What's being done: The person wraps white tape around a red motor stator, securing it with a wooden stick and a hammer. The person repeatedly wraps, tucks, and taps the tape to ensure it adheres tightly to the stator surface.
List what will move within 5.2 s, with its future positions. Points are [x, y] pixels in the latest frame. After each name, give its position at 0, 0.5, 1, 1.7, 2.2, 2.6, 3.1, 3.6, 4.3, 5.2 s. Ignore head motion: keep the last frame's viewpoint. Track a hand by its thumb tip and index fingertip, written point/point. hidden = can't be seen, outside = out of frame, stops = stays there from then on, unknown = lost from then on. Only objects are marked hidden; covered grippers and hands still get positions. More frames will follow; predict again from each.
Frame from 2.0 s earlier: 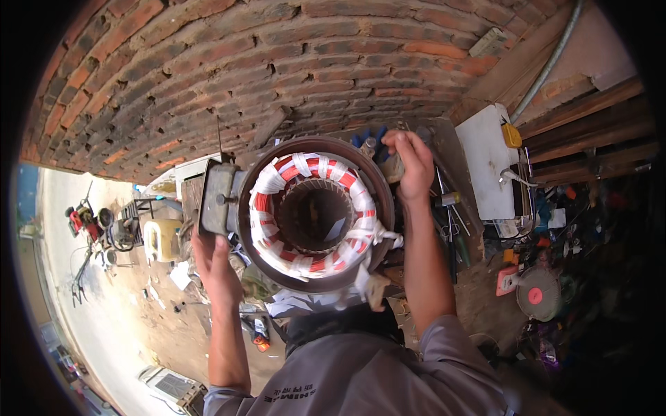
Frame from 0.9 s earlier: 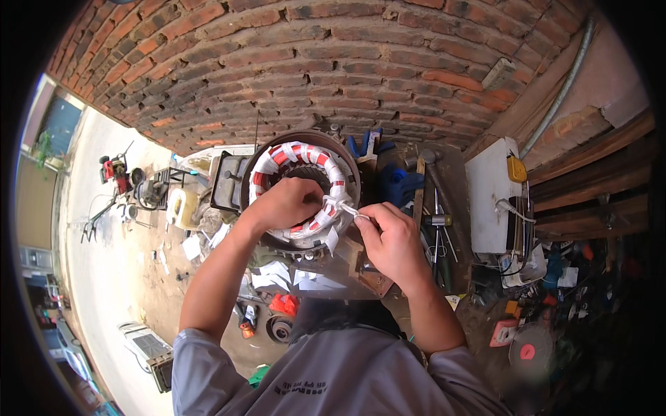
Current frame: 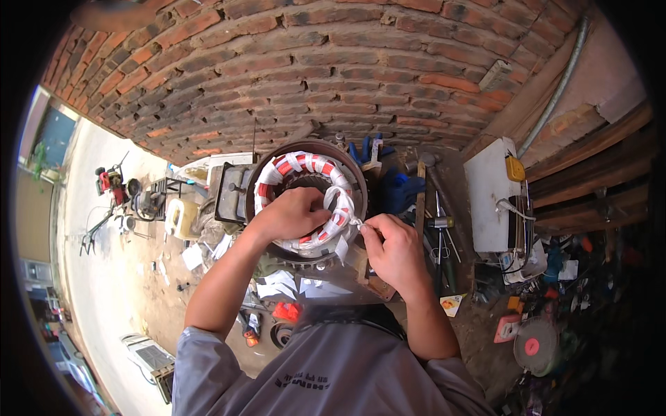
white cloth tape strip: [341, 208] [337, 206] [333, 199] [334, 196] [335, 196] [332, 199] [325, 191] [326, 200] [337, 195] [349, 219]
left hand: [327, 215]/[317, 210] [326, 215]/[312, 217] [319, 195]/[310, 194] [322, 204]/[316, 210] [328, 208]/[331, 209] [313, 202]/[305, 203] [313, 190]/[314, 196] [323, 197]/[323, 196] [335, 207]/[323, 204] [332, 227]/[325, 228]
right hand: [366, 228]/[369, 227] [362, 227]/[367, 228] [361, 226]/[367, 227] [359, 227]/[367, 228] [360, 227]/[367, 228] [360, 227]/[368, 229] [358, 228]/[367, 228] [336, 203]/[346, 196] [342, 189]/[339, 195] [360, 227]/[375, 225]

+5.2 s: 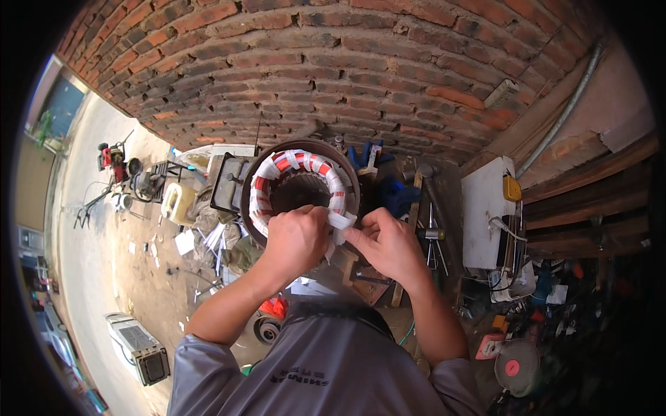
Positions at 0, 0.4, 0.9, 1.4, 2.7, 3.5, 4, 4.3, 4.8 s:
white cloth tape strip: [341, 220] [346, 223] [345, 226] [327, 271] [320, 268] [359, 266] [400, 285] [401, 287] [385, 199]
left hand: [324, 226]/[317, 227] [326, 247]/[327, 214] [320, 267]/[327, 206] [317, 263]/[338, 208] [318, 261]/[339, 207] [310, 280]/[334, 213] [387, 285]/[389, 279] [393, 284]/[385, 277] [361, 207]/[355, 197]
right hand: [351, 229]/[365, 228] [349, 229]/[356, 230] [348, 237]/[354, 247] [336, 282]/[335, 288] [340, 271]/[318, 283] [399, 265]/[374, 269] [414, 272]/[415, 290] [411, 269]/[419, 295] [436, 210]/[420, 219]

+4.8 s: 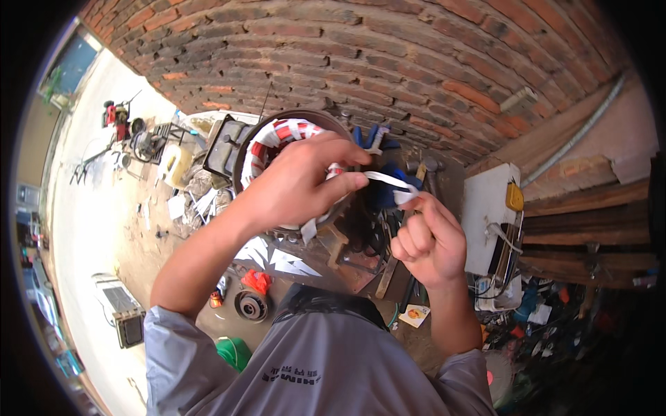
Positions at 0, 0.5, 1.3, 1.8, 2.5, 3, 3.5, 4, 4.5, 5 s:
white cloth tape strip: [387, 182] [396, 200] [420, 207] [419, 214] [378, 187] [314, 221] [320, 200] [327, 191] [332, 204] [340, 190]
left hand: [360, 186]/[355, 175] [318, 262]/[311, 236] [329, 260]/[332, 243] [331, 260]/[342, 235] [332, 241]/[339, 223] [329, 213]/[327, 210] [314, 203]/[319, 198] [322, 210]/[322, 203] [323, 199]/[322, 205] [338, 219]/[328, 219]
right hand: [439, 203]/[421, 208] [441, 231]/[432, 244] [440, 218]/[438, 251] [434, 227]/[435, 247] [394, 180]/[392, 187] [344, 221]/[344, 195] [329, 192]/[328, 189] [329, 188]/[325, 180] [329, 216]/[340, 202] [345, 190]/[350, 184]

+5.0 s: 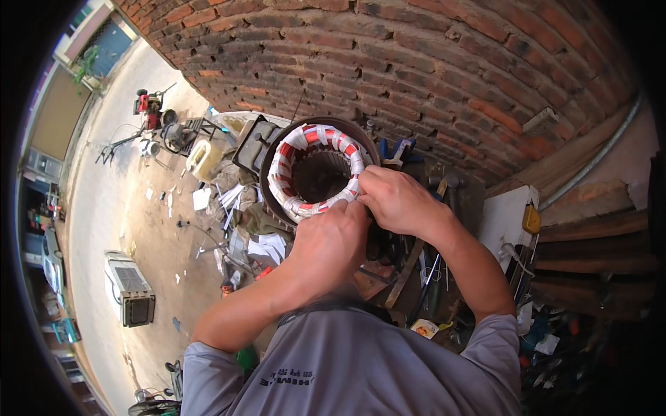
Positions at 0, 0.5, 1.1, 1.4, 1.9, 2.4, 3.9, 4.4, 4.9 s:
white cloth tape strip: [359, 196] [343, 200] [344, 201] [339, 200] [367, 197] [357, 213] [343, 221] [370, 199] [356, 209]
left hand: [355, 223]/[345, 221] [319, 226]/[324, 225] [323, 240]/[319, 234] [318, 240]/[316, 238] [363, 239]/[356, 237] [345, 211]/[350, 204] [340, 213]/[338, 202] [333, 217]/[334, 215] [334, 226]/[337, 220]
right hand: [364, 196]/[369, 191] [369, 202]/[364, 200] [376, 205]/[376, 202] [372, 207]/[374, 203] [375, 194]/[379, 193] [361, 212]/[363, 212] [346, 227]/[360, 224] [390, 194]/[395, 193] [368, 212]/[363, 203]

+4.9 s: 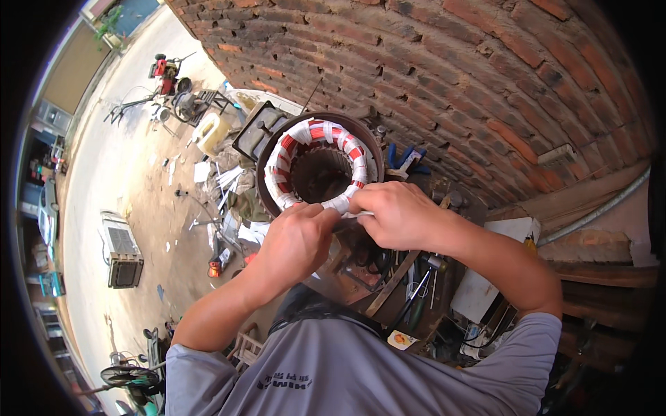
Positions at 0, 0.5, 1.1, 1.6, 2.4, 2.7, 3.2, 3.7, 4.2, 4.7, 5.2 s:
white cloth tape strip: [352, 215] [346, 214] [351, 211] [337, 207] [360, 204] [377, 201] [381, 210] [384, 228] [396, 233] [396, 223] [367, 263]
metal scissors: hidden hidden hidden hidden [427, 276] [432, 258] [408, 307] [299, 287] [307, 261] [306, 261] [401, 325]
left hand: [326, 229]/[330, 223] [325, 239]/[328, 233] [323, 242]/[327, 235] [325, 228]/[333, 218] [337, 193]/[329, 192] [359, 200]/[354, 191] [377, 217]/[380, 208] [384, 235]/[388, 224] [387, 236]/[390, 225] [400, 225]/[400, 213] [347, 273]/[345, 259]
right hand: [364, 220]/[360, 210] [381, 212]/[376, 210] [387, 212]/[392, 209] [370, 208]/[357, 200] [416, 285]/[419, 284] [405, 280]/[422, 277] [396, 310]/[396, 314] [279, 307]/[279, 318] [307, 256]/[296, 293] [284, 285]/[288, 302] [376, 333]/[381, 339]

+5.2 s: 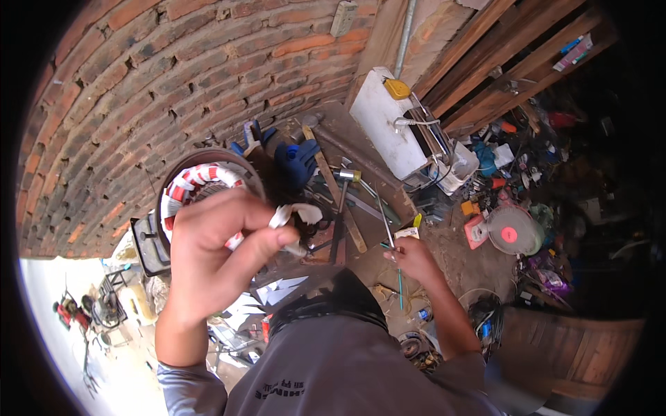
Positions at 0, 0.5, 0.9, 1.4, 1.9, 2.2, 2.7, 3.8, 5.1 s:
white cloth tape strip: [296, 213] [364, 168] [359, 174] [359, 174] [359, 174] [359, 174] hidden hidden hidden
metal scissors: [387, 229] [364, 212] [364, 212] [364, 212] hidden hidden hidden hidden hidden
flat wooden stick: [335, 192] [335, 192] [328, 171] [393, 222] [459, 196] [441, 114] [262, 208] [267, 161] [262, 92]
left hand: [291, 233]/[278, 229] [361, 168]/[358, 171] [366, 194]/[348, 177] [357, 272]/[347, 255] [295, 318]/[287, 300] [287, 310]/[278, 295] [252, 288]/[219, 251] [264, 284]/[231, 255] [274, 280]/[233, 237]
right hand: [384, 255]/[393, 254] [362, 226]/[368, 222] [333, 240]/[336, 232] [412, 247]/[414, 249] [493, 266]/[489, 250] [472, 108]/[440, 119] [320, 169]/[302, 193] [308, 117]/[325, 143] [240, 85]/[270, 97]

